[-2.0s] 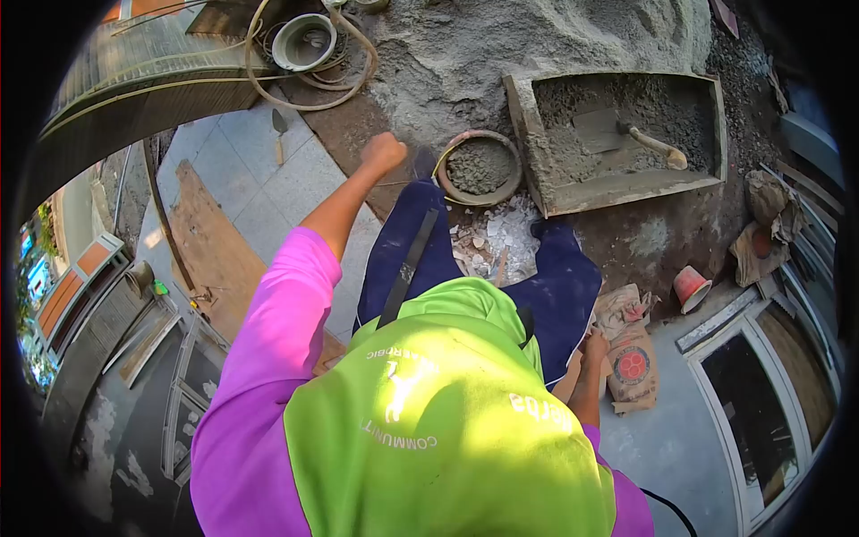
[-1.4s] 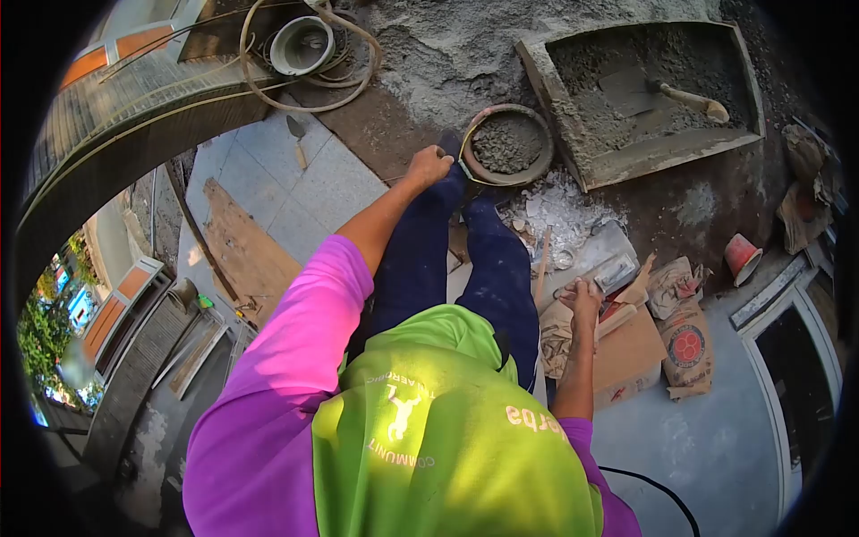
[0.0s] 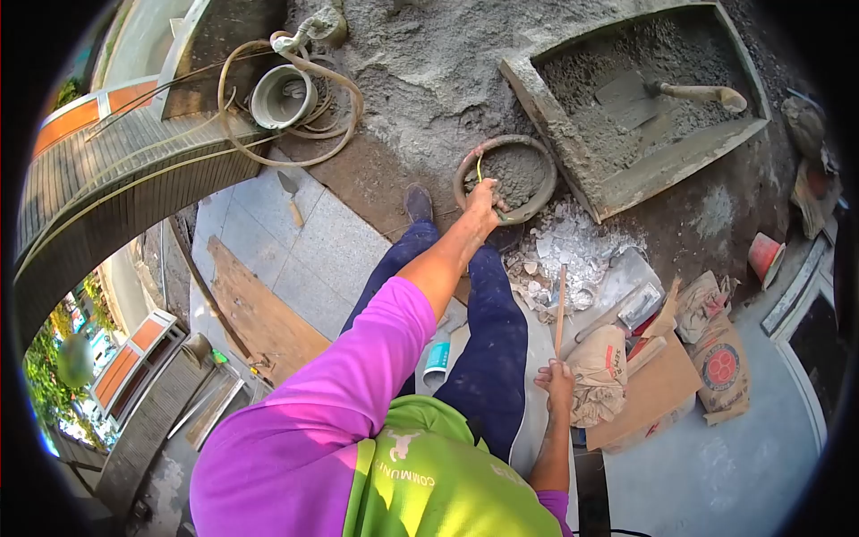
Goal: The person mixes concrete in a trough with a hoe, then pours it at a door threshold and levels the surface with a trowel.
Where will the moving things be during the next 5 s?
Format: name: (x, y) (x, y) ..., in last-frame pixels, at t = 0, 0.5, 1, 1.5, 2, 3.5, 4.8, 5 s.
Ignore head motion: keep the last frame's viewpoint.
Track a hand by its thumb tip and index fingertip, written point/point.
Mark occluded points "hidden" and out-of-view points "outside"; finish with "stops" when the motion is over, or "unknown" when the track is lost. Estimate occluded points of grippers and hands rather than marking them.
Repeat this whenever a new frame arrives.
red bucket with yellow handle: (506, 180) (327, 245) (271, 378) (338, 406) (340, 400) (222, 387) (170, 364) (166, 361)
left hand: (497, 182)/(495, 188) (327, 254)/(330, 262) (273, 376)/(277, 377) (337, 425)/(335, 420) (344, 431)/(345, 427) (221, 406)/(221, 408) (172, 375)/(171, 378) (168, 372)/(168, 374)
right hand: (552, 365)/(548, 364) (581, 381)/(581, 381) (628, 220)/(627, 219) (396, 140)/(410, 144) (200, 202)/(205, 201) (136, 284)/(137, 283) (116, 285)/(118, 283) (117, 280)/(118, 278)

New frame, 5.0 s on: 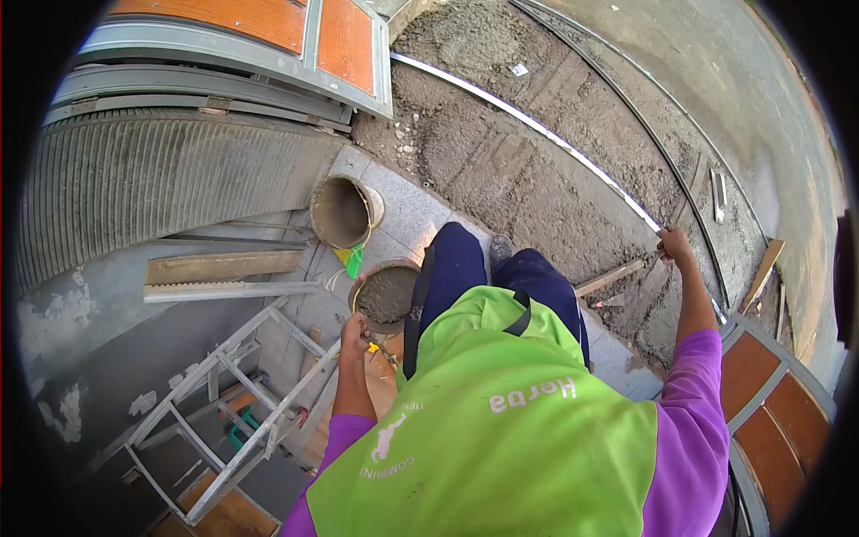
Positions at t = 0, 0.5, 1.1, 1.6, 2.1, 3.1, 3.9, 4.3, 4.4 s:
red bucket with yellow handle: (388, 295) (406, 222) (402, 91) outside outside (435, 20) (450, 12) (507, 13) (521, 35)
left hand: (362, 316)/(361, 321) (379, 232)/(376, 235) (395, 99)/(398, 106) outside outside (436, 37)/(441, 37) (453, 29)/(458, 28) (501, 38)/(506, 39) (512, 50)/(516, 53)
right hand: (660, 234)/(659, 239) (679, 171)/(680, 177) (597, 20)/(603, 27) (487, 17)/(486, 25) (535, 2)/(530, 13) outside/(443, 3) outside outside (538, 13)/(539, 17)

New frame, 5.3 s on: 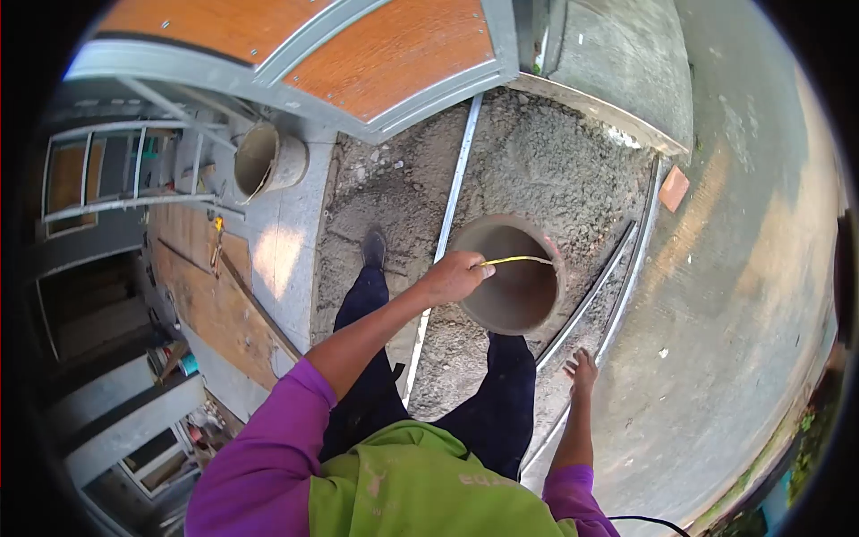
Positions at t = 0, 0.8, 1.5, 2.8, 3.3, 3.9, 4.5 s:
red bucket with yellow handle: (506, 275) (240, 366) (244, 414) (225, 409) (208, 423) (201, 441) (197, 451)
left hand: (493, 267)/(477, 277) (246, 366)/(251, 370) (263, 436)/(262, 436) (241, 429)/(243, 427) (220, 440)/(220, 438) (212, 448)/(212, 446) (206, 458)/(206, 457)
right hand: (580, 353)/(580, 347) (425, 176)/(432, 178) (270, 195)/(282, 191) (168, 283)/(171, 279) (164, 317)/(166, 313) (162, 362)/(164, 359) (168, 379)/(169, 376)

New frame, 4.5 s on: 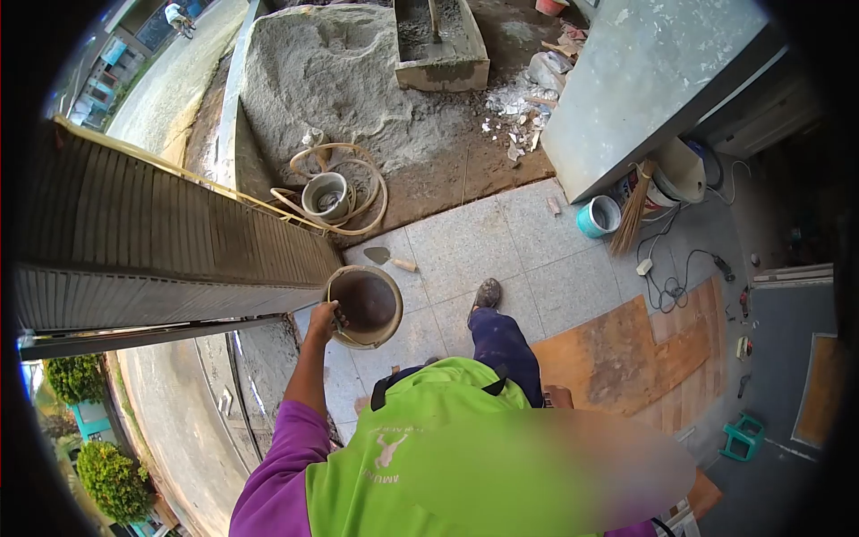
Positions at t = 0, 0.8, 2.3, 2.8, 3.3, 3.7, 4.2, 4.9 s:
red bucket with yellow handle: (362, 306) (393, 187) (433, 152) (432, 139) stops
hoe with wooden handle: (434, 23) (434, 23) (434, 23) (434, 23) (434, 23) (437, 24) (457, 50) (426, 32)
left hand: (337, 300)/(337, 306) (387, 136)/(388, 137) (434, 101)/(435, 105) (419, 64)/(419, 71) outside outside outside (428, 20)/(427, 24)
right hand: (546, 386)/(544, 389) (570, 182)/(571, 191) (540, 74)/(540, 81) (517, 40)/(517, 46) (471, 9)/(474, 15) (451, 2)/(453, 7) (436, 23)/(440, 28) (410, 1)/(415, 3)

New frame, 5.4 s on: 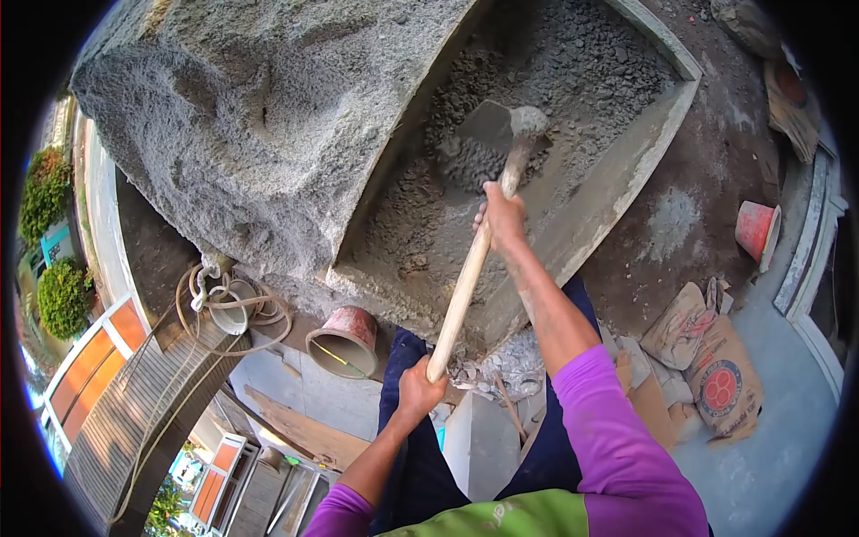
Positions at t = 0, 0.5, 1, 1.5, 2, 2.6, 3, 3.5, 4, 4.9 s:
hoe with wooden handle: (487, 228) (585, 109) (528, 236) (598, 146) (486, 286) (530, 96) (453, 192) (438, 308) (448, 269) (578, 308)
left hand: (445, 373)/(437, 368) (545, 236)/(539, 229) (473, 376)/(468, 368) (563, 272)/(560, 268) (427, 415)/(417, 413) (464, 225)/(455, 219) (392, 355)/(384, 352) (437, 457)/(428, 455) (421, 418)/(413, 415) (326, 377)/(329, 383)
right hand: (487, 185)/(491, 195) (592, 52)/(597, 63) (534, 194)/(536, 204) (600, 94)/(606, 105) (488, 243)/(488, 252) (538, 25)/(538, 34) (438, 142)/(442, 150) (420, 279)/(423, 287) (427, 233)/(434, 240) (522, 268)/(532, 277)

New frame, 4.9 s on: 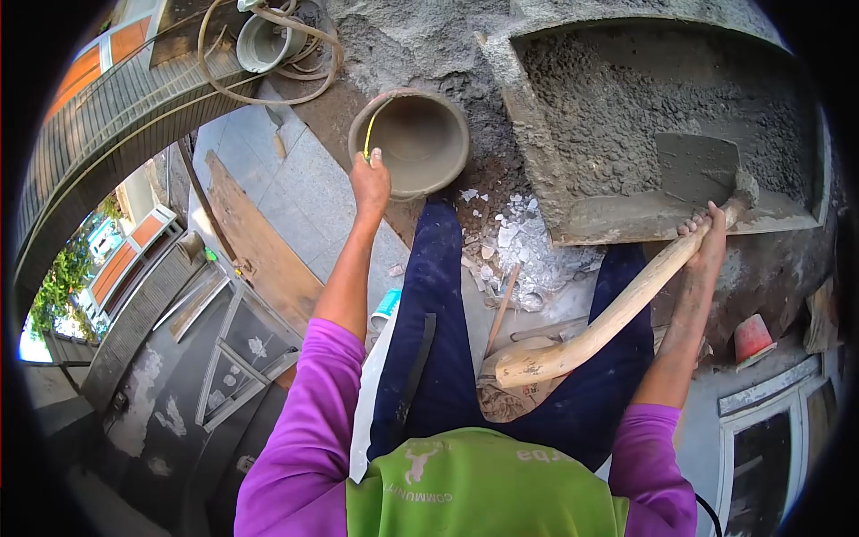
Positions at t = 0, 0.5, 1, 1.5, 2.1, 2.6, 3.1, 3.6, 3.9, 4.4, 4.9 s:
red bucket with yellow handle: (409, 142) (478, 174) (477, 177) (467, 171) stops
hoe with wooden handle: (664, 266) (657, 264) (674, 253) (714, 207) (640, 208) (668, 240) (659, 303) (425, 265) (432, 277) (706, 153) (614, 173)
left hand: (379, 149)/(373, 160) (438, 179)/(435, 184) (452, 190)/(454, 194) (644, 236)/(621, 240) (613, 332)/(593, 317) (671, 396)/(643, 375) outside/(543, 503) (315, 348)/(319, 329) (318, 355)/(324, 336) (611, 241)/(610, 216) (587, 314)/(565, 295)
right hand: (711, 201)/(707, 214) (696, 197)/(691, 209) (710, 199)/(706, 207) (753, 160)/(750, 168) (637, 151)/(634, 156) (652, 159)/(651, 166) (670, 193)/(673, 210) (442, 230)/(443, 234) (438, 250)/(440, 251) (738, 102)/(736, 113) (607, 116)/(606, 122)

